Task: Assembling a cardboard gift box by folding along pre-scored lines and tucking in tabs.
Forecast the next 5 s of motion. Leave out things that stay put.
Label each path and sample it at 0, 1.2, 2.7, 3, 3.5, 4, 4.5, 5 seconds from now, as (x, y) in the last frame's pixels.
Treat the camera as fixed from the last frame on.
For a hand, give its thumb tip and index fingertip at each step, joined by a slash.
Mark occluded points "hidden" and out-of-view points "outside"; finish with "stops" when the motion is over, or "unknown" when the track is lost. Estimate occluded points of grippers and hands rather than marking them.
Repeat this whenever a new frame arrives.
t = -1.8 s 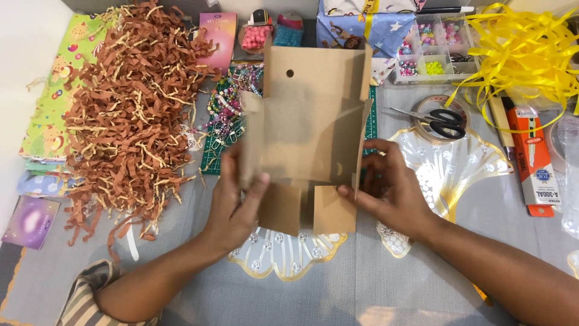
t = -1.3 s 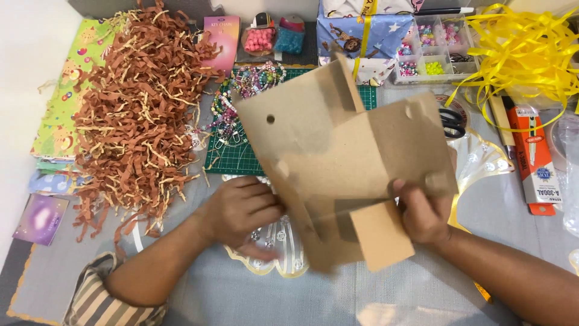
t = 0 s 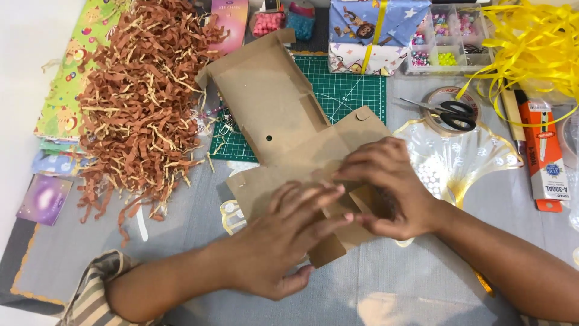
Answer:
brown cardboard gift box: (299, 158) (301, 164) (301, 158) (300, 158) (300, 157) (297, 153) (302, 148) (302, 138)
left hand: (314, 275)/(351, 218) (253, 312)/(288, 228) (301, 258)/(312, 216) (293, 262)/(293, 220) (272, 197)/(267, 195) (264, 216)/(278, 226) (230, 164)/(256, 131) (238, 148)/(246, 136)
right hand: (355, 218)/(336, 181) (390, 199)/(397, 191) (371, 218)/(328, 210) (395, 210)/(352, 204) (376, 182)/(374, 188) (362, 202)/(352, 193) (384, 192)/(365, 165) (374, 215)/(372, 211)

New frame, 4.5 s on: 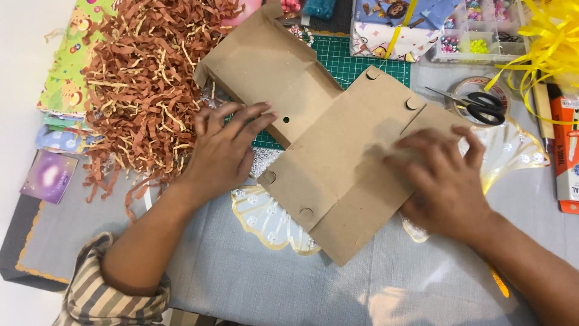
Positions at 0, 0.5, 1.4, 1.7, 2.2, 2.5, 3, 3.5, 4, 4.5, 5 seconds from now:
brown cardboard gift box: (321, 136) (322, 125) (329, 119) (332, 116) (331, 116) (331, 121) (338, 117) (345, 116) (351, 116) (333, 129) (348, 138)
left hand: (243, 148)/(273, 115) (254, 132)/(263, 120) (306, 174)/(307, 145) (329, 163)/(328, 165) (324, 176)/(330, 173) (337, 187)/(342, 183) (283, 163)/(283, 156) (315, 158)/(324, 159) (345, 183)/(334, 166) (353, 182)/(347, 175) (366, 211)/(363, 195)
right hand: (405, 185)/(388, 157) (395, 209)/(393, 205) (382, 189)/(377, 188) (376, 190)/(383, 178) (381, 185)/(391, 182) (375, 193)/(386, 189) (403, 173)/(404, 174) (398, 170)/(402, 172) (391, 170)/(420, 168) (402, 174)/(384, 170) (371, 203)/(379, 203)

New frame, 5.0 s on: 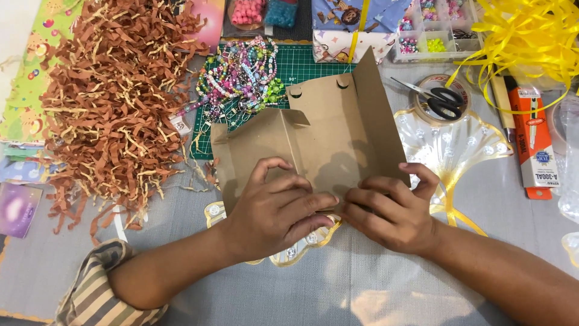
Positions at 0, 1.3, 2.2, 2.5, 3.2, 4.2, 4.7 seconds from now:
brown cardboard gift box: (312, 145) (320, 141) (323, 143) (323, 143) (326, 146) (336, 148) (343, 143)
left hand: (335, 217)/(331, 201) (331, 203)/(332, 202) (329, 207)/(332, 205) (329, 206)/(331, 206) (329, 211)/(334, 212) (330, 226)/(335, 205) (328, 211)/(346, 189)
right hand: (341, 207)/(349, 207) (354, 217)/(364, 233) (343, 214)/(341, 210) (342, 215)/(340, 204) (348, 220)/(346, 216) (340, 239)/(341, 226) (334, 229)/(343, 215)

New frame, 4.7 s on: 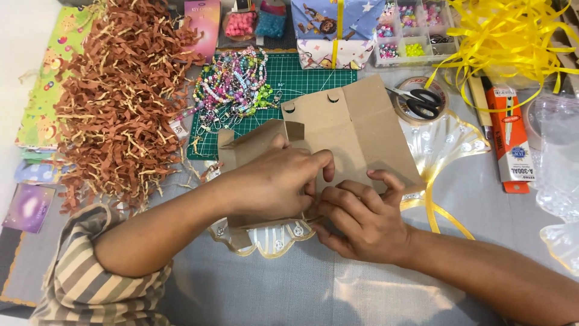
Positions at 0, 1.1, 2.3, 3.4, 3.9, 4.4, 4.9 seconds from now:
brown cardboard gift box: (321, 140) (309, 147) (291, 160) (276, 149) (274, 151) stops
left hand: (309, 203)/(326, 184) (298, 208)/(301, 211) (293, 207)/(278, 216) (310, 200)/(329, 201) (323, 210)/(327, 212) (326, 213)/(333, 213) (317, 209)/(328, 209)
right hand: (313, 219)/(321, 206) (333, 193)/(359, 173) (341, 219)/(350, 206) (339, 214)/(346, 219) (338, 228)/(337, 228) (333, 224)/(345, 235) (334, 230)/(349, 221)

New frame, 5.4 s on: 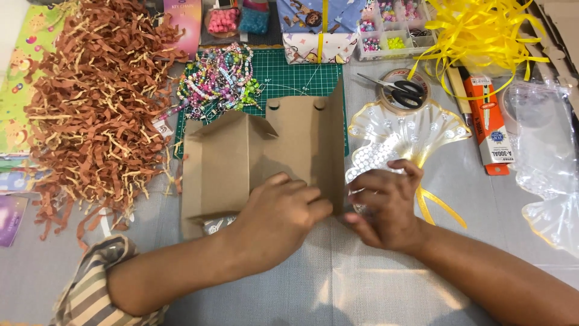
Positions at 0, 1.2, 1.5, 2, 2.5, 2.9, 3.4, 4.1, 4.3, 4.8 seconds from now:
brown cardboard gift box: (267, 154) (282, 142) (279, 146) (285, 133) (288, 132) (291, 126) (294, 130) (299, 124) stops
left hand: (311, 210)/(315, 217) (322, 245)/(320, 209) (289, 202)/(279, 206) (293, 193)/(279, 173) (279, 214)/(287, 175) (277, 188)/(278, 173) (278, 214)/(288, 193) (324, 160)/(326, 156) (318, 166)/(321, 164) (318, 165)/(324, 165)
right hand: (346, 214)/(348, 203) (337, 200)/(341, 178) (335, 226)/(324, 199) (322, 189)/(320, 171) (321, 178)/(312, 155) (325, 174)/(327, 148) (329, 172)/(327, 173) (328, 172)/(333, 186) (327, 172)/(332, 186) (325, 175)/(333, 188)

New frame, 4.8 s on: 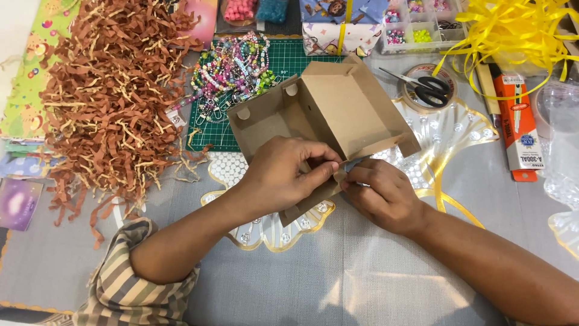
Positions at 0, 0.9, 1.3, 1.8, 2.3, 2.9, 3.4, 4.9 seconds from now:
brown cardboard gift box: (319, 125) (326, 126) (325, 127) (324, 125) (324, 124) (324, 124) (327, 124) (342, 120)
left hand: (336, 165)/(342, 165) (330, 166)/(339, 169) (335, 170)/(342, 172) (330, 165)/(330, 172) (326, 163)/(329, 174) (333, 165)/(333, 166) (335, 177)/(335, 173) (339, 186)/(342, 167)
right hand: (342, 176)/(350, 190) (350, 178)/(356, 192) (347, 179)/(355, 193) (342, 174)/(341, 168) (330, 180)/(344, 170) (337, 177)/(348, 173) (340, 170)/(352, 162) (348, 166)/(354, 168)

